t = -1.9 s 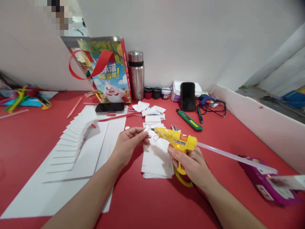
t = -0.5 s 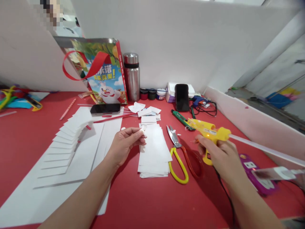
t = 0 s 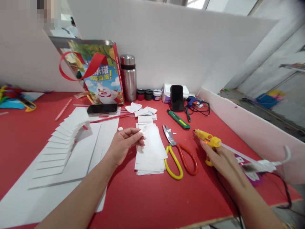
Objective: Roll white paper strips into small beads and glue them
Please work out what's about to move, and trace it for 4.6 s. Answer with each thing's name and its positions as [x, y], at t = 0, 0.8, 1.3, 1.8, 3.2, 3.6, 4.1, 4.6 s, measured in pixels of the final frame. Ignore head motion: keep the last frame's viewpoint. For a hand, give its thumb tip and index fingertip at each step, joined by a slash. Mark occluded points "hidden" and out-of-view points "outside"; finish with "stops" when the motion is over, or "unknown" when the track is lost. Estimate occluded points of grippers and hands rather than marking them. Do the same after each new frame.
left hand: [129, 132]/[129, 133] [130, 135]/[130, 134] [133, 136]/[133, 135] stops
right hand: [189, 141]/[199, 157] [141, 127]/[135, 125] [138, 131]/[136, 136] [138, 132]/[135, 136] [141, 136]/[132, 138] [141, 137]/[130, 138] [141, 139]/[129, 137] [139, 141]/[128, 136]

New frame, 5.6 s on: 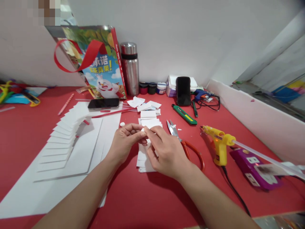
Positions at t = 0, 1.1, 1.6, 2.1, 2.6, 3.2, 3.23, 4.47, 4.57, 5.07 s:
yellow hot glue gun: [220, 140] [220, 140] [220, 140] [220, 140] [220, 140] [220, 140] [220, 140] [223, 141] [222, 139] [181, 128]
rolled white paper bead: [143, 131] [147, 131] [145, 130] [145, 130] [147, 132] [149, 135] [149, 135] [149, 133] [149, 133] [143, 127]
left hand: [133, 132]/[130, 129] [134, 133]/[135, 127] [134, 133]/[133, 126] [132, 131]/[131, 128] [133, 133]/[134, 129] [136, 134]/[135, 133] [136, 134]/[136, 134] [133, 134]/[134, 130] [133, 135]/[133, 130] [129, 128]/[128, 127]
right hand: [137, 144]/[130, 128] [144, 126]/[147, 134] [140, 129]/[142, 131] [145, 123]/[141, 130] [154, 118]/[153, 127] [139, 131]/[137, 133] [140, 131]/[137, 133] [200, 148]/[209, 154] [195, 142]/[206, 154] [159, 136]/[155, 142]

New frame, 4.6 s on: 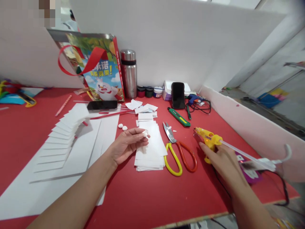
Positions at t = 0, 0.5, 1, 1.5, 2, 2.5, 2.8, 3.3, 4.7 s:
yellow hot glue gun: [210, 139] [173, 128] [167, 131] [166, 131] [166, 131] [166, 131] [167, 131] [169, 131] [207, 141]
rolled white paper bead: [145, 134] [140, 128] [140, 126] [140, 127] [140, 127] [140, 127] [140, 127] [138, 126] [144, 132]
left hand: [131, 135]/[131, 130] [127, 129]/[126, 128] [128, 127]/[126, 127] [128, 128]/[126, 127] [129, 128]/[127, 128] [128, 127]/[126, 127] [128, 128]/[126, 128] [126, 127]/[125, 126] [130, 132]/[131, 131]
right hand: [187, 142]/[196, 153] [155, 135]/[151, 141] [150, 137]/[150, 146] [149, 138]/[151, 148] [149, 138]/[153, 150] [148, 138]/[154, 152] [149, 139]/[155, 153] [151, 137]/[153, 150] unknown

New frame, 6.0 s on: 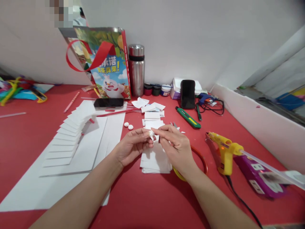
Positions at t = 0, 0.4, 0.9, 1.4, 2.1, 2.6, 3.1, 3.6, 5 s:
left hand: [138, 133]/[139, 135] [139, 134]/[138, 133] [140, 133]/[139, 133] [141, 136]/[139, 133] [137, 131]/[138, 131] stops
right hand: [150, 137]/[137, 128] [150, 137]/[137, 130] [153, 136]/[139, 134] [153, 136]/[140, 135] [145, 132]/[144, 136] [144, 136]/[137, 133] [145, 138]/[137, 135] [144, 138]/[137, 135] [144, 133]/[143, 135]

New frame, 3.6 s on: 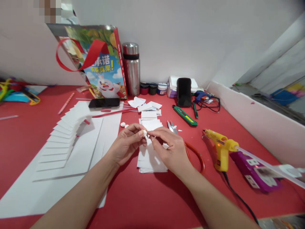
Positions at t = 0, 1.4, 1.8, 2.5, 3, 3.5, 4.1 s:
right hand: [140, 137]/[132, 134] [140, 133]/[138, 135] [140, 134]/[138, 133] [137, 134]/[141, 141] [133, 140]/[136, 130] [132, 140]/[134, 132] [135, 140]/[138, 129]

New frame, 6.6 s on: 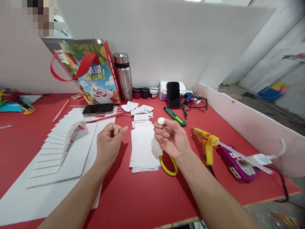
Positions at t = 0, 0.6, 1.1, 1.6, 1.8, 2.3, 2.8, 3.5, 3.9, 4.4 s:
rolled white paper bead: [161, 121] [141, 134] [141, 131] [139, 130] [140, 132] [139, 134] [140, 134] [143, 136] [144, 137] [140, 133]
scissors with yellow and red handles: [169, 156] [169, 156] [169, 146] [176, 147] [176, 150] [160, 161] [161, 162] [161, 163] [176, 157] [168, 142]
left hand: [114, 128]/[106, 136] [129, 137]/[133, 130] [126, 135]/[126, 128] [123, 133]/[122, 127] [124, 133]/[122, 129] [129, 137]/[127, 134] [129, 138]/[128, 134] [129, 138]/[128, 135] [130, 138]/[130, 134] [125, 135]/[126, 128]
right hand: [150, 120]/[151, 123] [130, 130]/[133, 133] [161, 156]/[163, 149] [160, 154]/[162, 141] [153, 157]/[159, 142] [140, 174]/[147, 148] [138, 176]/[147, 149] [142, 167]/[145, 147] [154, 155]/[156, 146] [156, 142]/[160, 143]

